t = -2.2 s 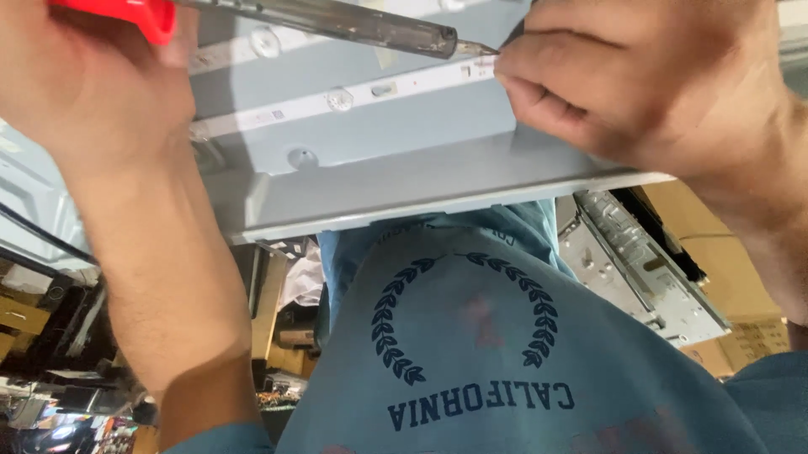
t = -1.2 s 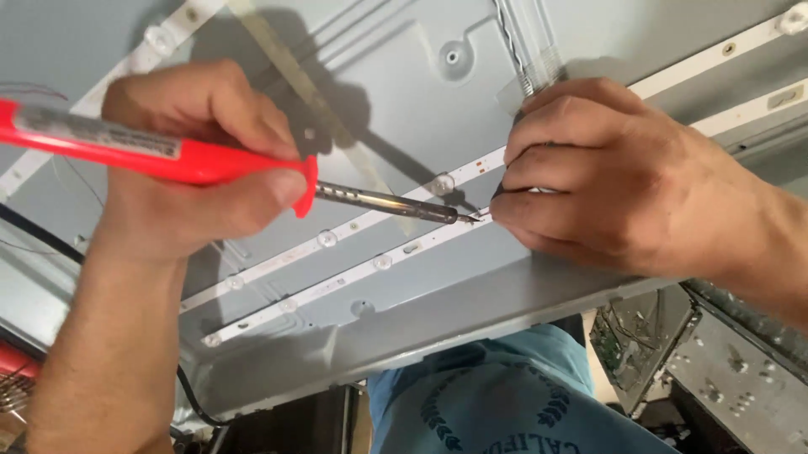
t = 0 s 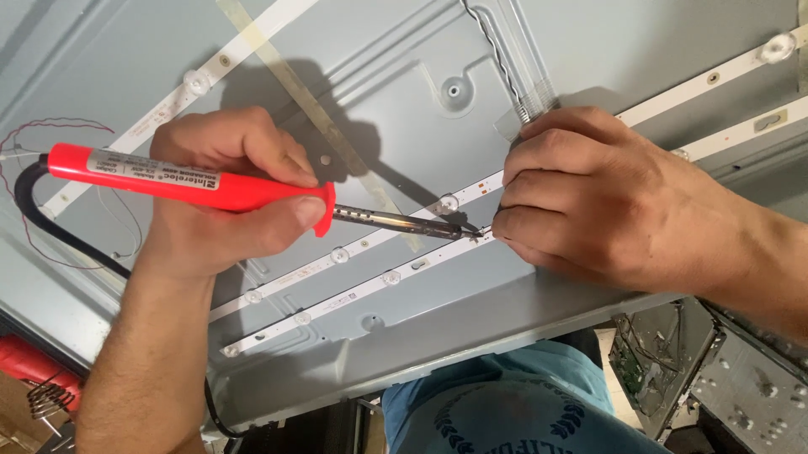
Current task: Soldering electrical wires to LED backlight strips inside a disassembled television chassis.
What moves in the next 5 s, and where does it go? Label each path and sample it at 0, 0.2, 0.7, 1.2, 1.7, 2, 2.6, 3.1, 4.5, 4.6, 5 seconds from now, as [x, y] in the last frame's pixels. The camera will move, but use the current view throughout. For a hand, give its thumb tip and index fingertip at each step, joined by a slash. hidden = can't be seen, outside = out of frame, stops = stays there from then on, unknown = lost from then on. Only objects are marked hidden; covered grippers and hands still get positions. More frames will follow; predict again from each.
left hand: [322, 203]/[297, 191] [323, 202]/[298, 190] [327, 204]/[300, 193] [323, 205]/[297, 194] [324, 205]/[295, 196] [327, 206]/[294, 197] [325, 205]/[294, 197] [324, 205]/[294, 195] [328, 196]/[299, 190] [329, 192]/[301, 189] [331, 188]/[297, 190]
right hand: [497, 210]/[515, 216] [495, 212]/[517, 217] [498, 202]/[519, 218] [507, 193]/[519, 212] [514, 184]/[519, 213] [516, 179]/[522, 211] [513, 181]/[515, 209] [514, 181]/[511, 209] [511, 186]/[506, 207] [498, 251]/[494, 210] outside

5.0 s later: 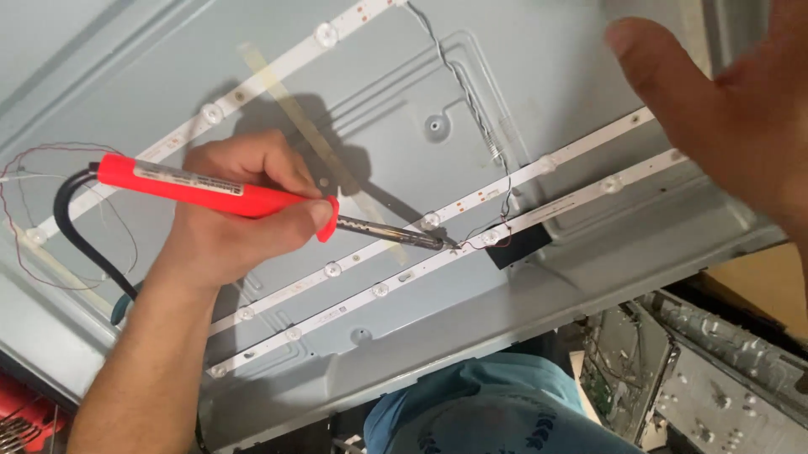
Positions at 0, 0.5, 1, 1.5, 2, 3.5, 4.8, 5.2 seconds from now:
white spool of solder wire: hidden [670, 139] [541, 287] [540, 287] [542, 288] [541, 288] [538, 291] [535, 290]
right hand: [628, 26]/[728, 90] [609, 163]/[615, 167] [511, 251]/[526, 259] [510, 249]/[525, 260] [516, 250]/[524, 260] [518, 248]/[526, 261] [511, 245]/[530, 268] [507, 249]/[522, 266]

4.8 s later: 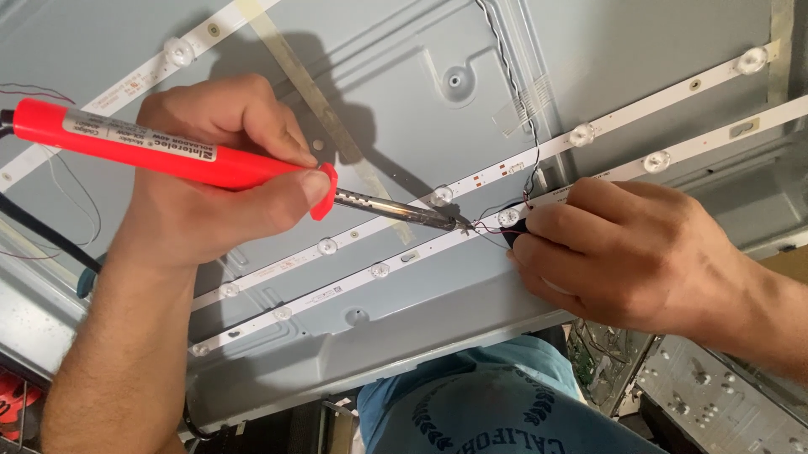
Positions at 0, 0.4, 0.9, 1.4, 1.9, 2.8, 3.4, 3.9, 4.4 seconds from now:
white spool of solder wire: [557, 284] [554, 284] [553, 284] [554, 284] [554, 283] [556, 282] [709, 105] [706, 22] [706, 22]
right hand: [528, 231]/[547, 256] [523, 235]/[538, 254] [522, 236]/[537, 253] [522, 236]/[540, 254] [525, 233]/[538, 254] [524, 234]/[541, 254] [626, 86]/[644, 94] [518, 207]/[501, 185] [516, 215]/[499, 216]

